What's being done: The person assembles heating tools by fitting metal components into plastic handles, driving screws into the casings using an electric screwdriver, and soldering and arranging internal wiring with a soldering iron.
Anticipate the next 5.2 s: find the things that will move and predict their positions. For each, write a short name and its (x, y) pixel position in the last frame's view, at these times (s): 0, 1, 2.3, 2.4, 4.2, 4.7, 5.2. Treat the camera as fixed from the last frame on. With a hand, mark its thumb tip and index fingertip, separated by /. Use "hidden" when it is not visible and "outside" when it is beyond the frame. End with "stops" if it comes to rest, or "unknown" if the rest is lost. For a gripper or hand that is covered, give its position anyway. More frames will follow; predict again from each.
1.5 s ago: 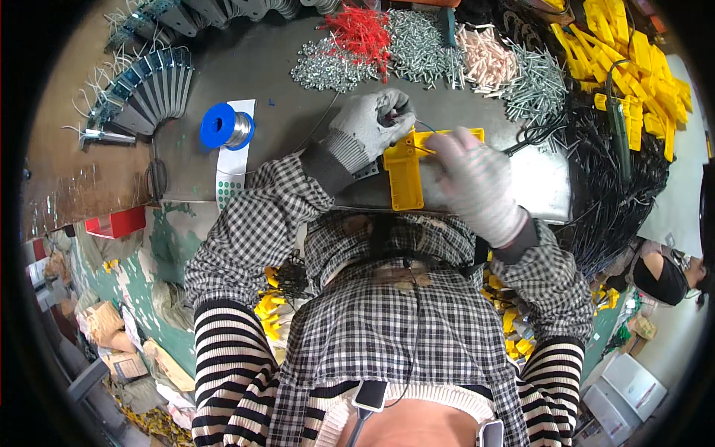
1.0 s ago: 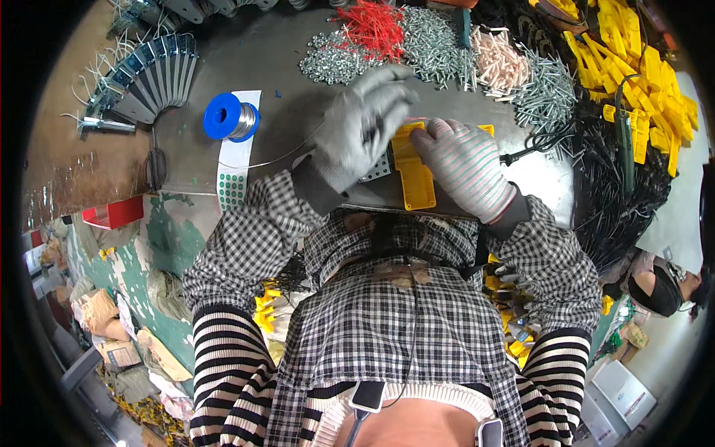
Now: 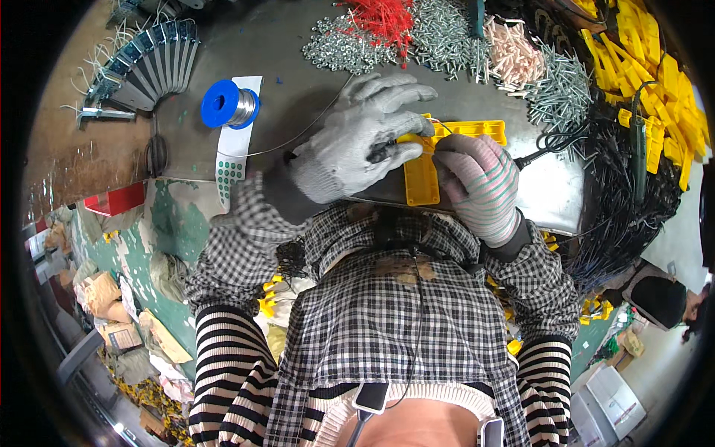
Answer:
soldering iron with black and yellow handle: hidden hidden hidden hidden (637, 50) (518, 92) (504, 88)
solder wire strand: (307, 129) (307, 129) (307, 129) (307, 129) (294, 128) (409, 101) (418, 105)
left hand: (413, 162)/(428, 134) (421, 158)/(437, 110) (421, 140)/(424, 128) (422, 139)/(426, 127) (417, 112)/(428, 102) (410, 102)/(414, 92) (404, 100)/(412, 91)
right hand: (443, 169)/(439, 155) (436, 163)/(435, 146) (439, 148)/(436, 136) (439, 149)/(435, 138) (620, 39)/(626, 29) (557, 64)/(541, 72) (540, 57)/(526, 65)

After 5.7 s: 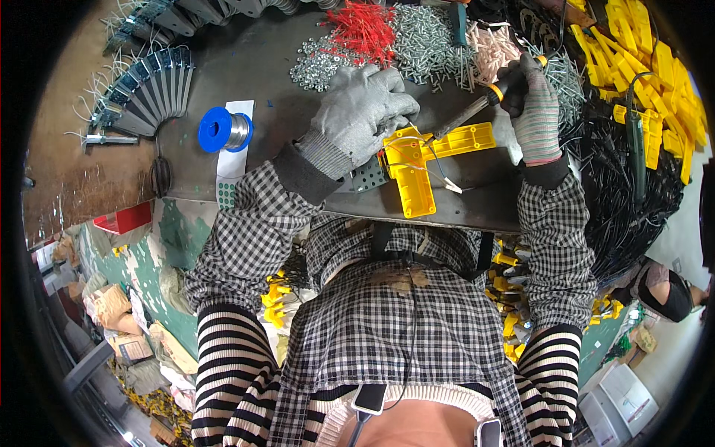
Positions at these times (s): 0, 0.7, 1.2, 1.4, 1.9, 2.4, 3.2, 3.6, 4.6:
heating tool body (yellow half casing with grey metal plate): (408, 158) (408, 158) (408, 158) (408, 158) (408, 158) (408, 158) (408, 158) (408, 158) (421, 186)
soldering iron with black and yellow handle: (492, 96) (493, 95) (485, 105) (484, 105) (488, 101) (574, 7) hidden hidden hidden
solder wire strand: (409, 124) (409, 133) (414, 155) (413, 156) hidden hidden (292, 134) stops
teal lighter: (458, 25) (458, 25) (458, 25) (458, 25) (458, 25) (458, 25) (458, 25) (458, 25) (492, 30)
left hand: (399, 119)/(406, 109) (393, 129)/(403, 116) (399, 151)/(405, 137) (402, 150)/(406, 136) (363, 85)/(378, 70) (308, 64)/(324, 46) (418, 162)/(427, 144) (408, 151)/(416, 128) (407, 180)/(451, 167)
right hand: (525, 60)/(511, 68) (530, 61)/(515, 66) (517, 61)/(500, 69) (516, 61)/(501, 69) (522, 60)/(507, 68) outside (462, 172)/(467, 165) (444, 177)/(444, 166) (488, 9)/(492, 7)

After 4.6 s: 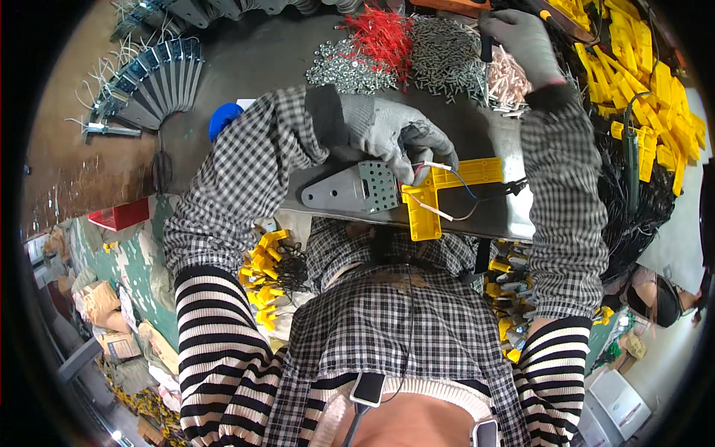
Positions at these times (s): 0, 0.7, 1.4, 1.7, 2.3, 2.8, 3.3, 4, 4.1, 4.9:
heating tool body (yellow half casing with grey metal plate): (419, 188) (407, 189) (409, 189) (406, 181) (399, 165) (403, 162) (403, 162) (405, 156) (405, 156) (382, 155)
teal lighter: (486, 42) (477, 165) (452, 165) (455, 120) (456, 57) stops
black power cord: (535, 156) (535, 156) (535, 156) (535, 156) (535, 156) (509, 163) (514, 158) (520, 151) (520, 150) (528, 148)
left hand: (406, 183)/(446, 171) (408, 174)/(411, 143) (403, 162)/(407, 131) (460, 129)/(468, 107) (393, 172)/(397, 151) (390, 168)/(404, 156) (395, 170)/(409, 144) (405, 234)/(415, 186) (405, 234)/(413, 187) (392, 229)/(391, 182)
right hand: (484, 22)/(487, 20) (516, 136)/(461, 145) (475, 140)/(441, 144) (434, 141)/(414, 158) (510, 87)/(511, 73) (490, 171)/(484, 149) (485, 168)/(476, 153) (428, 160)/(440, 148) (427, 158)/(438, 146) (605, 121)/(605, 125)

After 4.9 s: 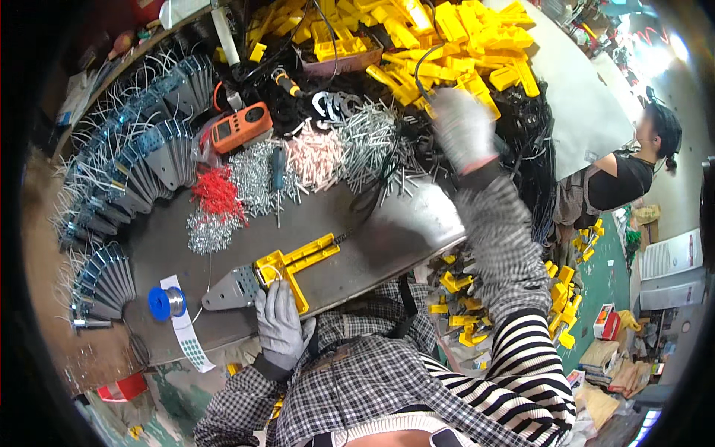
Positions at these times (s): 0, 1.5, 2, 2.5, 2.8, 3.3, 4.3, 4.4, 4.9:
yellow plastic casing cover: hidden (476, 131) (340, 256) (288, 274) (288, 267) (289, 269) (276, 273) stops
teal lighter: (277, 170) (277, 170) (277, 170) (277, 170) (286, 160) (331, 126) stops
left hand: (315, 322)/(289, 289) (319, 320)/(294, 285) (323, 320)/(298, 293) (314, 304)/(300, 259) (311, 304)/(302, 261) (322, 305)/(298, 256) (269, 217)/(270, 212) (265, 224)/(266, 216) (301, 317)/(294, 310)
right hand: (432, 115)/(439, 117) (450, 133)/(426, 135) (330, 260)/(317, 235) (288, 223)/(297, 208) (289, 196)/(308, 190) (280, 207)/(286, 186) (302, 209)/(299, 199) (304, 205)/(300, 198) (316, 298)/(316, 295)

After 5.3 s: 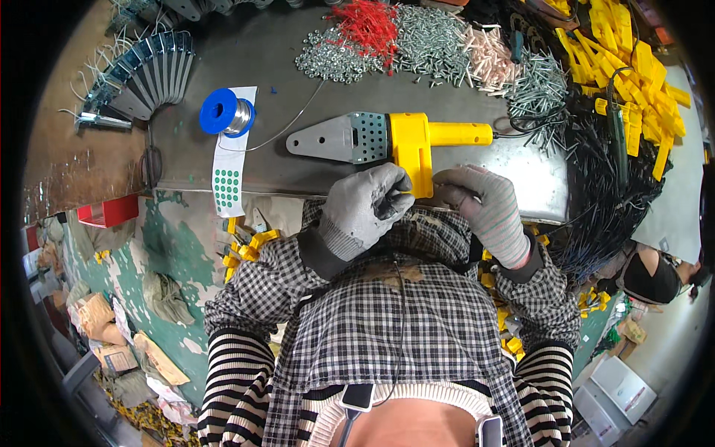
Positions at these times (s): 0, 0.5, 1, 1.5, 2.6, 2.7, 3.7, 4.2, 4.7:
heating tool body (yellow half casing with grey metal plate): (409, 140) (409, 140) (409, 140) (409, 140) (409, 140) (409, 140) (409, 140) (430, 135) (437, 137)
yellow plastic casing cover: (413, 142) (413, 142) (413, 142) (413, 142) (413, 142) (413, 142) (413, 142) (436, 137) (447, 139)
left hand: (403, 196)/(400, 192) (363, 210)/(358, 198) (393, 228)/(390, 210) (434, 82)/(433, 81) (393, 107)/(397, 108) (390, 109)/(394, 109) (413, 81)/(412, 80) (478, 127)/(470, 122) (463, 126)/(460, 119)
right hand: (446, 192)/(442, 180) (460, 187)/(451, 174) (446, 190)/(439, 175) (434, 213)/(423, 191) (494, 133)/(487, 113) (491, 129)/(484, 110) (490, 152)/(481, 152) (473, 151)/(480, 144) (470, 150)/(478, 143)

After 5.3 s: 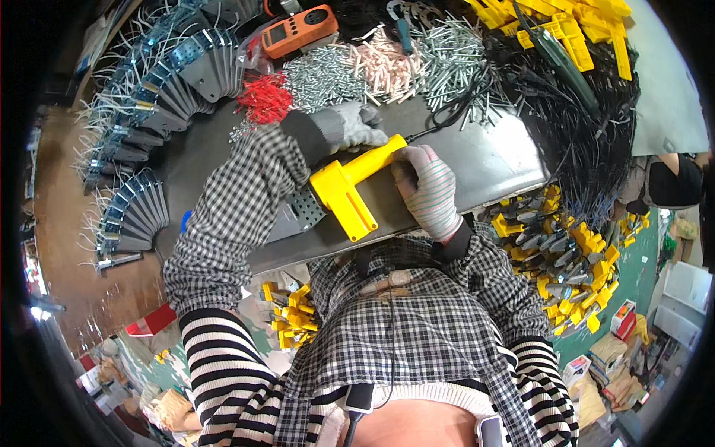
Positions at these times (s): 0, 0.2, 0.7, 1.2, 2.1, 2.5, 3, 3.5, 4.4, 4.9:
heating tool body (yellow half casing with grey metal plate): (333, 187) (339, 205) (339, 205) (339, 205) (348, 193) (326, 202) (316, 204) (312, 199) stops
yellow plastic casing cover: (337, 188) (345, 210) (345, 210) (345, 210) (356, 196) (340, 217) (332, 229) (332, 230) (334, 234) (336, 234)
dark green electric screwdriver: (565, 70) (565, 70) (565, 70) (565, 70) (565, 70) (544, 46) (470, 111) (434, 100) (404, 106) (376, 79)
left hand: (383, 143)/(377, 141) (421, 135)/(425, 130) (448, 118)/(446, 109) (337, 155)/(342, 127) (362, 185)/(367, 168) (374, 166)/(371, 130) (367, 177)/(378, 136) (363, 182)/(370, 151) (378, 180)/(375, 159) (377, 176)/(367, 156)
right hand: (399, 168)/(402, 157) (483, 128)/(492, 118) (500, 125)/(507, 120) (371, 177)/(368, 169) (560, 78)/(571, 54) (557, 67)/(560, 36) (420, 97)/(447, 60) (395, 111)/(407, 69) (379, 116)/(389, 77) (356, 93)/(361, 74)

